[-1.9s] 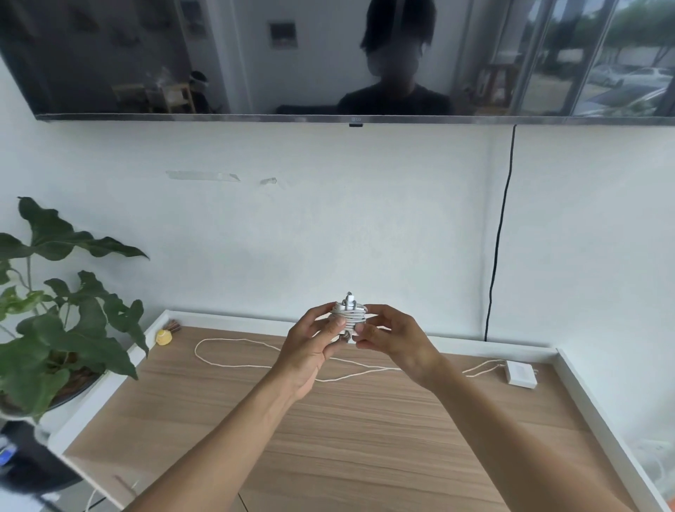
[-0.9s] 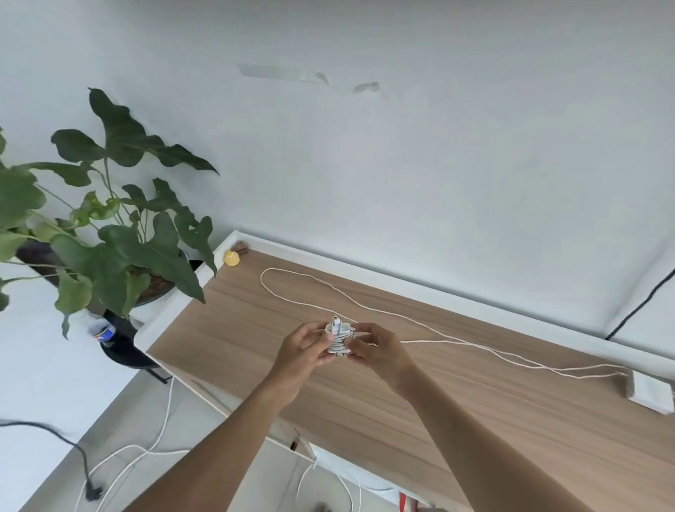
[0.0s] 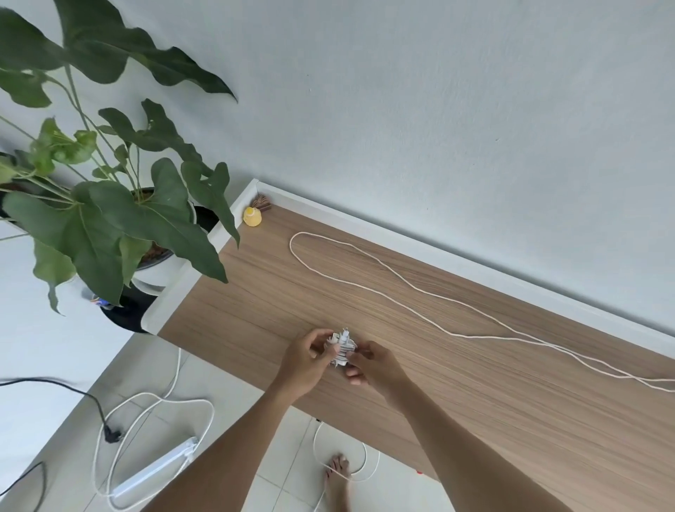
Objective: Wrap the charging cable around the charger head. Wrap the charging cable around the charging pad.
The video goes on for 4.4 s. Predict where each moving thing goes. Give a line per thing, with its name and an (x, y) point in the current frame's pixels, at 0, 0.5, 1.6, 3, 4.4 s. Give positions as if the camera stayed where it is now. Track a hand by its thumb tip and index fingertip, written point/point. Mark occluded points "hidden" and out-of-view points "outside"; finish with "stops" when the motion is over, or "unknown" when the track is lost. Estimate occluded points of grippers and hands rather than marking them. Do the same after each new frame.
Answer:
long white charging cable: (417, 289) (417, 289) (417, 289) (417, 289) (524, 361)
left hand: (340, 347)/(337, 335) (338, 338)/(332, 333) (654, 392)/(644, 392) outside outside
right hand: (347, 356)/(347, 352) (379, 356)/(373, 360) outside outside outside

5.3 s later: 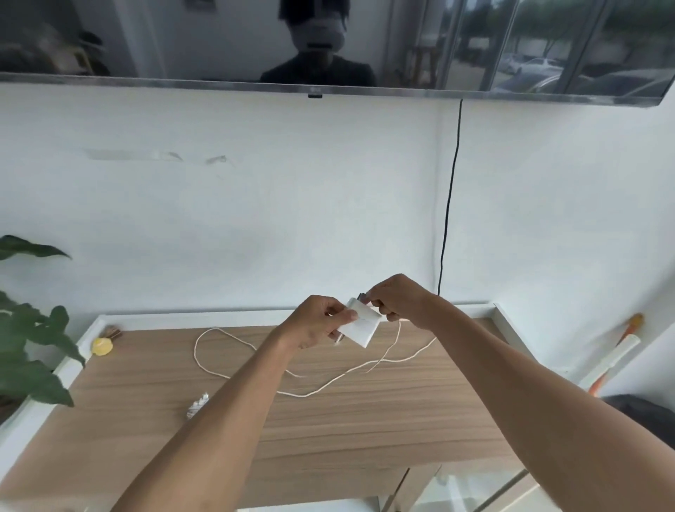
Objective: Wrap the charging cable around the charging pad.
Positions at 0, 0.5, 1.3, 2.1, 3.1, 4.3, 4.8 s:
white square charger head: (360, 322) (357, 296) (358, 268) (380, 301) (358, 271) (357, 272) (358, 278)
long white charging cable: (311, 394) (325, 392) (335, 405) (336, 414) (347, 457) (343, 461) (342, 462)
left hand: (355, 316)/(349, 322) (350, 290)/(352, 292) (348, 263)/(350, 274) (368, 292)/(369, 294) (350, 264)/(351, 275) (357, 275)/(350, 279) (351, 276)/(350, 277)
right hand: (368, 301)/(364, 306) (366, 283)/(358, 283) (364, 291)/(355, 290) (385, 299)/(381, 305) (366, 279)/(362, 285) (363, 291)/(355, 286) (358, 303)/(353, 304)

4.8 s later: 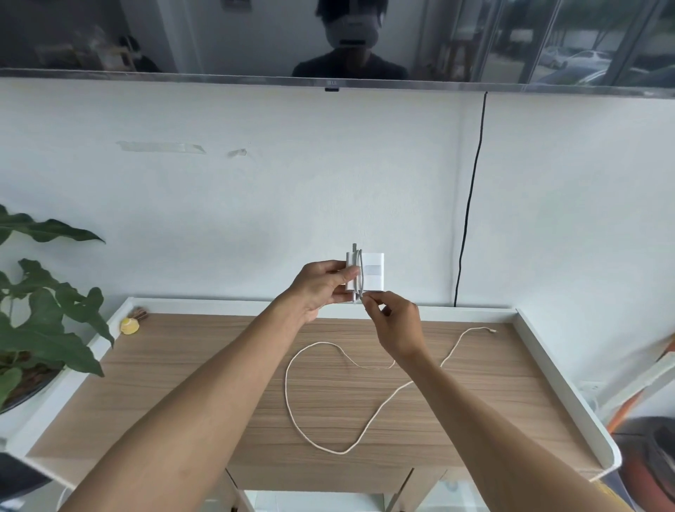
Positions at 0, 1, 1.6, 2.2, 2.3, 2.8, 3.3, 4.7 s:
white square charger head: (366, 272) (355, 269) (352, 270) (342, 274) (337, 273) (343, 276) (349, 298) (341, 282)
long white charging cable: (340, 453) (340, 454) (339, 455) (338, 457) (338, 456) (337, 456) (337, 456) (349, 478)
left hand: (359, 271)/(359, 271) (349, 267)/(347, 265) (346, 266)/(344, 269) (339, 270)/(336, 275) (334, 270)/(333, 274) (338, 272)/(335, 277) (339, 293)/(348, 289) (337, 279)/(334, 282)
right hand: (365, 298)/(361, 298) (364, 301)/(362, 309) (361, 307)/(350, 276) (353, 313)/(341, 287) (353, 317)/(342, 298) (358, 316)/(348, 311) (360, 313)/(363, 327) (342, 301)/(340, 304)

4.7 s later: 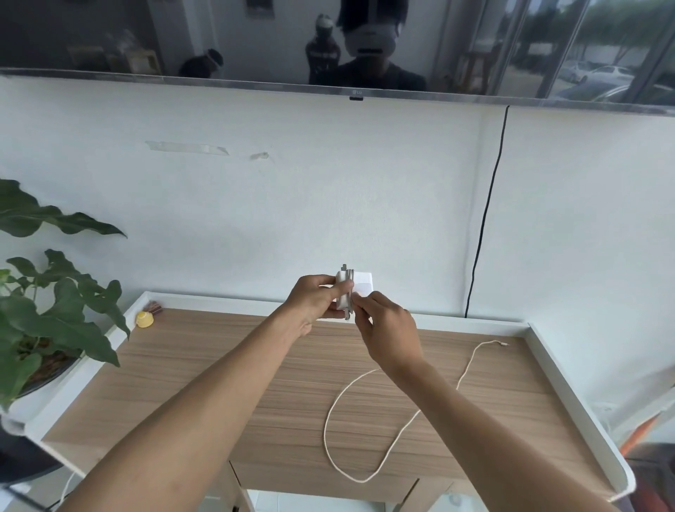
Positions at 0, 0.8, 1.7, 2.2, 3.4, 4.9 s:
white square charger head: (355, 286) (359, 284) (357, 316) (354, 303) (355, 290) (362, 330)
left hand: (353, 283)/(349, 286) (355, 275)/(353, 285) (357, 308)/(360, 303) (358, 292)/(352, 291) (351, 280)/(350, 294) (363, 317)/(365, 318)
right hand: (358, 306)/(355, 308) (361, 313)/(361, 321) (370, 298)/(383, 311) (371, 285)/(366, 303) (367, 324)/(364, 324) (373, 326)/(374, 330)

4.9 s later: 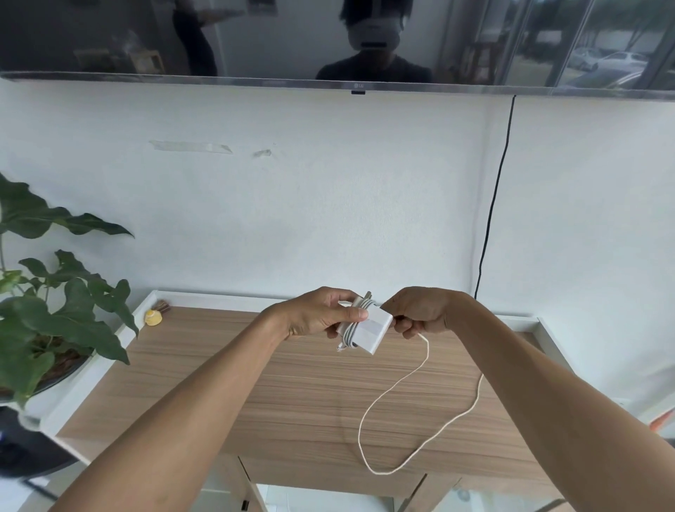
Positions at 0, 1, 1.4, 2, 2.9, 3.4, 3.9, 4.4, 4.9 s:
white square charger head: (367, 326) (351, 293) (355, 286) (351, 290) (370, 335) (356, 350) (347, 314) (346, 309) (347, 288)
long white charging cable: (374, 472) (391, 408) (397, 406) (391, 407) (436, 415) (443, 395) (489, 387) (479, 391) (453, 392)
left hand: (367, 313)/(370, 314) (356, 284)/(351, 287) (355, 275)/(353, 284) (352, 280)/(348, 287) (371, 328)/(371, 323) (360, 345)/(357, 337) (352, 302)/(344, 311) (351, 296)/(347, 309) (346, 277)/(342, 293)
right hand: (379, 322)/(379, 326) (367, 290)/(367, 302) (364, 295)/(357, 294) (365, 314)/(354, 303) (382, 341)/(385, 346) (372, 341)/(381, 342) (363, 305)/(367, 321) (356, 322)/(350, 316) (359, 350)/(349, 340)

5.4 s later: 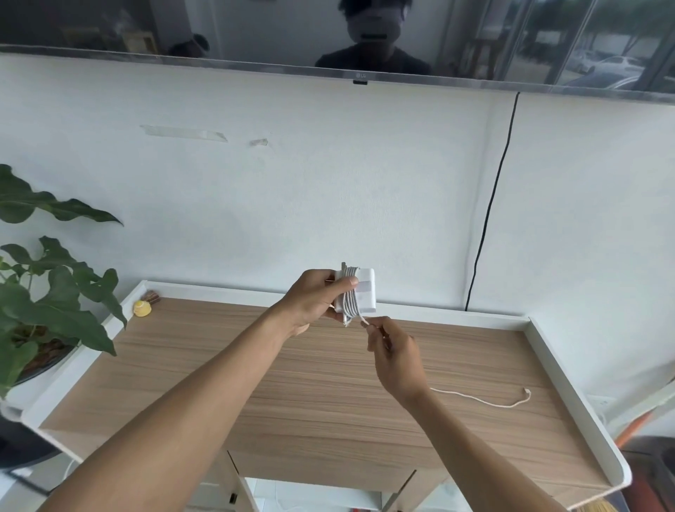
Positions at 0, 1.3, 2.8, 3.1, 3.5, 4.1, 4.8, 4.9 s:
white square charger head: (356, 290) (349, 317) (366, 293) (368, 302) (351, 327) (340, 310) (354, 297) (355, 298)
long white charging cable: (464, 396) (469, 357) (361, 303) (358, 305) (462, 376) (337, 310) (349, 303) (349, 304)
left hand: (355, 281)/(354, 294) (359, 306)/(339, 310) (370, 287)/(368, 293) (370, 298)/(371, 298) (355, 326)/(354, 321) (353, 303)/(342, 309) (359, 287)/(355, 302) (360, 289)/(355, 305)
right hand: (374, 327)/(366, 337) (373, 302)/(375, 322) (377, 322)/(371, 326) (381, 322)/(376, 331) (379, 315)/(379, 330) (360, 300)/(356, 319) (368, 307)/(358, 306) (368, 311)/(358, 309)

